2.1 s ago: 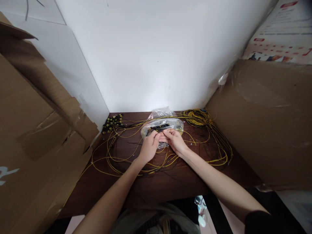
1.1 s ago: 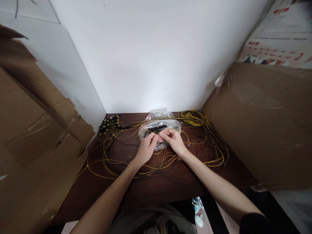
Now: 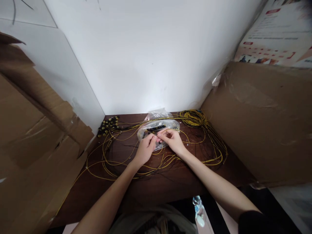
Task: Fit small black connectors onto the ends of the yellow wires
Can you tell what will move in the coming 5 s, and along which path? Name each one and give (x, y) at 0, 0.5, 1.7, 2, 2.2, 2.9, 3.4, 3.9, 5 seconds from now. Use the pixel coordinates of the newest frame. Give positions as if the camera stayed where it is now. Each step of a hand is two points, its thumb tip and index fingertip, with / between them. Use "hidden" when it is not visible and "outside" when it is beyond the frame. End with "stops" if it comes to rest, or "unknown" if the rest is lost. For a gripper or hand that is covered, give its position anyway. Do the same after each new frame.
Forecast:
right hand: (158, 135)/(157, 135) (158, 135)/(157, 135) (162, 133)/(162, 123) (161, 135)/(158, 129) (160, 136)/(158, 134) (157, 136)/(157, 138) (158, 134)/(160, 136) (159, 134)/(159, 133) (162, 132)/(160, 133)

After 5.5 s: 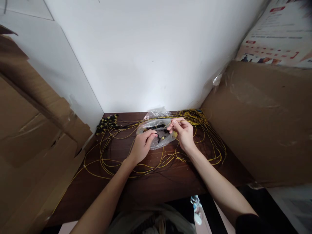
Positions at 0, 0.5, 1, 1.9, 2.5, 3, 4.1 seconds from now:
small black connector with yellow cap: (156, 133) (155, 133) (154, 133) (152, 134) (153, 135) (151, 132) (131, 125)
thin yellow wire: (171, 123) (162, 129) (169, 124) (172, 123) (163, 128) (169, 123) (180, 119)
left hand: (155, 135)/(158, 137) (154, 135)/(157, 137) (153, 134)/(156, 137) (152, 136)/(156, 133) (155, 137)/(156, 136) (150, 134)/(154, 130) (130, 125)/(132, 123)
right hand: (173, 121)/(172, 121) (161, 131)/(160, 130) (171, 123)/(169, 124) (175, 121)/(173, 122) (162, 129)/(162, 130) (172, 121)/(172, 124) (186, 115)/(187, 118)

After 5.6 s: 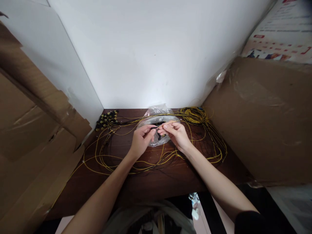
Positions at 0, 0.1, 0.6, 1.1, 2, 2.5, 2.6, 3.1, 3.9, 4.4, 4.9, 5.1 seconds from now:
small black connector with yellow cap: (155, 128) (154, 128) (155, 130) (155, 130) (156, 131) (157, 132) (157, 132) (155, 133) (154, 132) (153, 131) (152, 132) (147, 129)
thin yellow wire: (165, 125) (164, 126) (165, 125) (166, 124) (169, 122) (164, 127) (166, 125) (165, 125) (166, 125) (169, 122) (165, 125) (171, 121)
left hand: (155, 130)/(157, 129) (155, 130)/(157, 129) (158, 132)/(158, 130) (157, 132)/(158, 132) (159, 134)/(159, 135) (159, 135)/(159, 134) (159, 135)/(159, 134) (156, 135)/(157, 135) (156, 134)/(158, 132) (156, 133)/(157, 132) (153, 134)/(155, 132) (146, 129)/(148, 129)
right hand: (164, 127)/(162, 126) (163, 127)/(161, 127) (165, 124)/(164, 126) (168, 121)/(167, 123) (171, 120)/(169, 121) (164, 126)/(162, 129) (166, 124)/(165, 127) (166, 123)/(164, 127) (166, 123)/(165, 128) (171, 120)/(169, 124) (166, 124)/(165, 126) (173, 118)/(172, 121)

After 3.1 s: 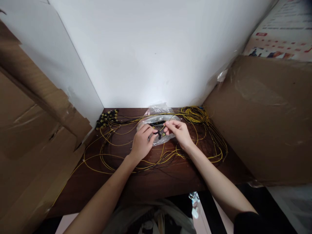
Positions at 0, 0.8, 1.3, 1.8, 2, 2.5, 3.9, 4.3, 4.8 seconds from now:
small black connector with yellow cap: (156, 132) (155, 131) (153, 131) (153, 131) (147, 128) (133, 121) (157, 136) stops
thin yellow wire: (166, 124) (166, 124) (169, 122) (166, 124) (172, 120) (173, 119) (168, 123) (171, 119) (163, 129)
left hand: (156, 134)/(158, 134) (156, 134)/(158, 131) (156, 132)/(157, 131) (154, 133)/(156, 131) (146, 129)/(148, 128) (133, 122)/(135, 119) (160, 137)/(162, 136) stops
right hand: (166, 122)/(164, 126) (166, 123)/(165, 127) (172, 119)/(170, 124) (167, 123)/(166, 125) (174, 117)/(173, 120) (174, 117)/(175, 119) (169, 122)/(170, 122) (174, 118)/(172, 117) (160, 131)/(160, 131)

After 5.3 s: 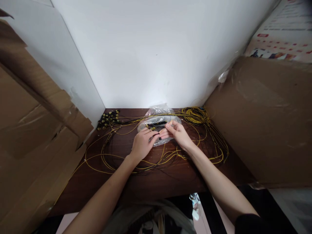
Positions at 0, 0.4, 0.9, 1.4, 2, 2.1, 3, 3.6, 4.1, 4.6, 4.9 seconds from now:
thin yellow wire: (166, 126) (163, 131) (162, 132) (164, 129) (164, 130) (164, 129) (164, 128) (163, 129) (165, 130) (168, 127) (163, 128)
right hand: (165, 125)/(166, 128) (161, 132)/(163, 132) (160, 133)/(162, 132) (163, 128)/(164, 129) (162, 131)/(164, 130) (162, 130)/(165, 130) (163, 128)/(164, 128) (161, 133)/(162, 129) (162, 131)/(163, 132) (166, 126)/(168, 128) (163, 130)/(162, 128)

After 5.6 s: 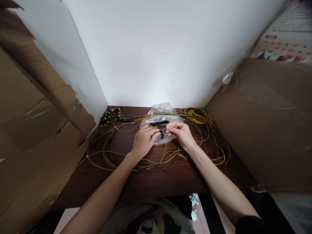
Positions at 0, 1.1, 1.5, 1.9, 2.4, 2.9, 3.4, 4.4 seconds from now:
thin yellow wire: (167, 127) (176, 120) (181, 118) (184, 117) (185, 118) (164, 128) stops
left hand: (160, 133)/(161, 132) (158, 130)/(159, 130) (159, 129)/(158, 129) (160, 130)/(159, 129) (158, 131)/(158, 129) (159, 131)/(158, 125) (152, 122)/(153, 124) (156, 126)/(156, 125)
right hand: (167, 127)/(167, 127) (177, 118)/(179, 120) (183, 116)/(184, 118) (187, 115)/(189, 117) (187, 116)/(192, 117) (163, 132)/(159, 131) (163, 133)/(159, 131) (164, 132)/(163, 133)

